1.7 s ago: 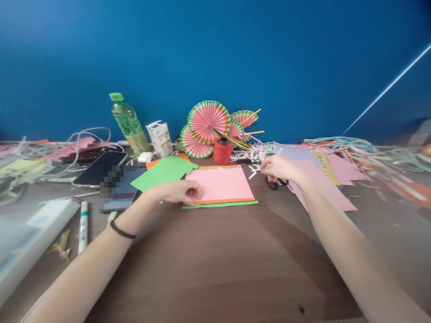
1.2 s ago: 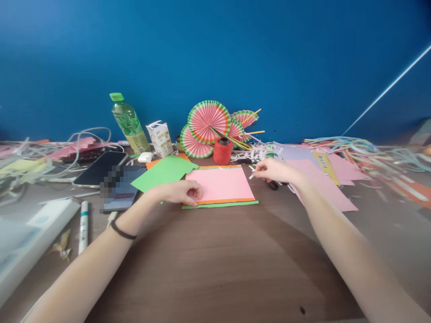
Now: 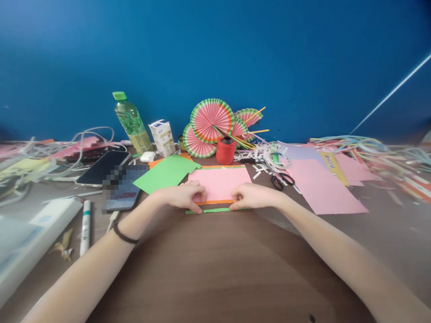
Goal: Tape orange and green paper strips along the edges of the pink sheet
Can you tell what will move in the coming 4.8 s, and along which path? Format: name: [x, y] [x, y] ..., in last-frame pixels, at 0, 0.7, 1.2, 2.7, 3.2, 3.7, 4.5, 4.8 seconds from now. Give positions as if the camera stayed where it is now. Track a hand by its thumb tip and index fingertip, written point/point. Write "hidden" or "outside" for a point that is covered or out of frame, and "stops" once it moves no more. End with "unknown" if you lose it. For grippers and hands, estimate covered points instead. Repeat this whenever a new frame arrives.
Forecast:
green paper sheet: [166, 174] [166, 174] [166, 174] [167, 172] [166, 163] [165, 162] [167, 167] [169, 170]
thin white tape roll: [277, 158] [277, 158] [277, 158] [277, 158] [277, 158] [277, 157] [277, 146] [250, 154]
left hand: [200, 214]/[201, 205] [199, 212]/[197, 202] [200, 211]/[197, 202] [180, 182]/[176, 169] [175, 168]/[176, 163] [177, 172]/[180, 176] [184, 168]/[190, 164] [193, 167]/[198, 165]
right hand: [232, 209]/[242, 207] [231, 209]/[242, 207] [231, 210]/[242, 207] [236, 185]/[242, 191] [237, 185]/[241, 190] [271, 160]/[265, 161] [280, 151]/[276, 150] [263, 151]/[259, 151]

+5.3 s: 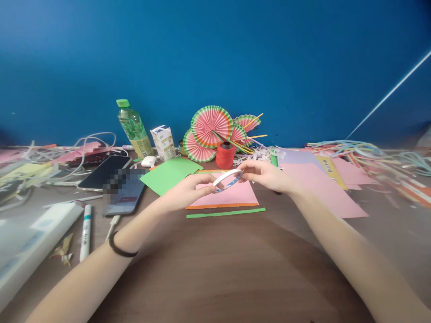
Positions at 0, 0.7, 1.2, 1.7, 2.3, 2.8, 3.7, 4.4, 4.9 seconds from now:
short green paper strip: [195, 216] [195, 216] [195, 216] [195, 216] [195, 216] [195, 216] [195, 216] [198, 215] [212, 208]
thin white tape roll: [228, 179] [215, 182] [215, 183] [214, 185] [213, 185] [211, 184] [207, 186] stops
short piece of white tape: hidden hidden hidden hidden hidden hidden [226, 174] [225, 177] [223, 197]
left hand: [219, 187]/[225, 189] [220, 192]/[217, 194] [217, 191]/[214, 196] [215, 189]/[216, 196] [212, 188]/[216, 194] [214, 185]/[216, 194] [207, 196]/[207, 196] [192, 215]/[197, 216] [212, 208]/[215, 207]
right hand: [242, 176]/[236, 173] [232, 185]/[215, 173] [230, 186]/[224, 183] [226, 188]/[231, 187] [226, 187]/[229, 188] [226, 186]/[226, 189] [229, 178]/[232, 179] [227, 183]/[230, 183] [226, 202]/[229, 199]

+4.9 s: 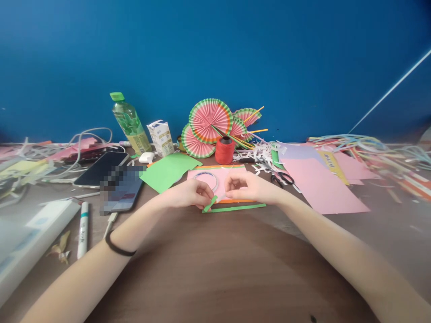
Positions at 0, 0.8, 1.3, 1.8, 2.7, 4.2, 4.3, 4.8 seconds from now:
short green paper strip: [210, 204] [216, 216] [217, 216] [217, 215] [217, 214] [217, 202] [216, 202] [193, 212]
short piece of white tape: [222, 192] [218, 214] [219, 214] [219, 213] [219, 212] [218, 201] [218, 201] [194, 212]
left hand: [211, 204]/[213, 202] [219, 213]/[223, 212] [220, 213]/[224, 212] [221, 212]/[224, 210] [224, 211]/[224, 207] [216, 205]/[214, 208] [210, 206]/[210, 210] [185, 212]/[182, 210]
right hand: [225, 197]/[228, 194] [222, 212]/[227, 210] [222, 211]/[226, 209] [223, 210]/[226, 208] [225, 207]/[228, 206] [222, 199]/[222, 202] [223, 198]/[222, 202] [226, 193]/[224, 199]

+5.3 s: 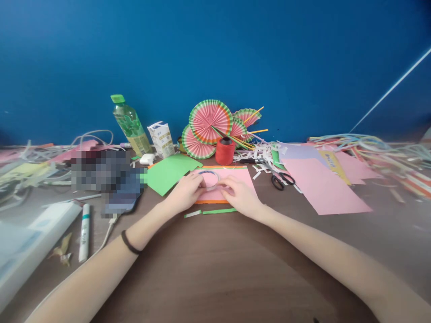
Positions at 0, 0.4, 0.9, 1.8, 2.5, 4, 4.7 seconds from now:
left hand: [206, 189]/[206, 191] [210, 187]/[212, 180] [211, 186]/[214, 185] [208, 188]/[214, 186] [207, 186]/[213, 186] [206, 186]/[207, 191] [190, 216]/[194, 214]
right hand: [225, 191]/[215, 187] [221, 193]/[211, 174] [224, 193]/[211, 174] [223, 187]/[225, 188] [224, 189]/[226, 190] [223, 190]/[225, 190] [226, 185]/[228, 187]

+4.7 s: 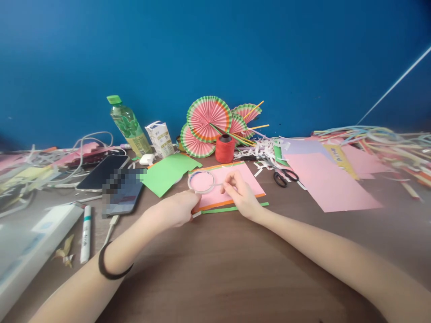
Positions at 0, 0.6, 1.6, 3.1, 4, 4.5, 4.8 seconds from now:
short green paper strip: [196, 214] [198, 213] [213, 191] [216, 192] [216, 190] [209, 184] [207, 189]
short piece of white tape: [196, 214] hidden [213, 191] [216, 192] hidden hidden [207, 189]
left hand: [189, 216]/[194, 214] [189, 214]/[198, 213] [213, 195]/[211, 200] [217, 196]/[219, 196] [218, 190]/[216, 195] [211, 183]/[209, 190] [212, 182]/[212, 191]
right hand: [225, 184]/[228, 186] [223, 185]/[226, 186] [219, 191]/[229, 188] [218, 190]/[228, 183] [218, 188]/[227, 184] [212, 214]/[211, 211] [213, 211]/[216, 217]

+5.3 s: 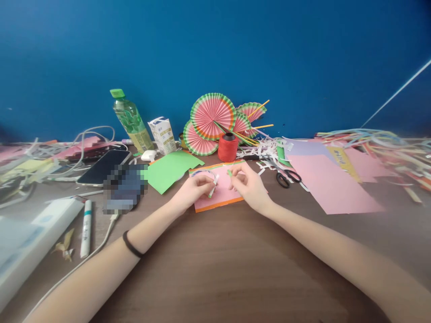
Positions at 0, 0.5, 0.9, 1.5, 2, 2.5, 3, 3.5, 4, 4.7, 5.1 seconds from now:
long green paper strip: [232, 176] [244, 196] [255, 201] [258, 207] [264, 215] [255, 197] [258, 206] [254, 204] [252, 204] stops
short piece of white tape: [217, 179] [221, 185] [223, 187] [220, 187] [220, 184] [221, 190] hidden hidden hidden hidden hidden
left hand: [217, 185]/[216, 188] [219, 190]/[215, 194] [219, 193]/[218, 196] [215, 185]/[216, 194] [218, 186]/[213, 193] [219, 191]/[215, 196] [219, 194]/[217, 197] [220, 194]/[220, 195] [221, 194]/[225, 196] stops
right hand: [232, 179]/[234, 179] [226, 181]/[231, 181] [229, 183]/[233, 180] [230, 188]/[225, 190] [228, 186]/[226, 185] [229, 183]/[231, 182] [224, 192]/[224, 195] [221, 190]/[227, 190] stops

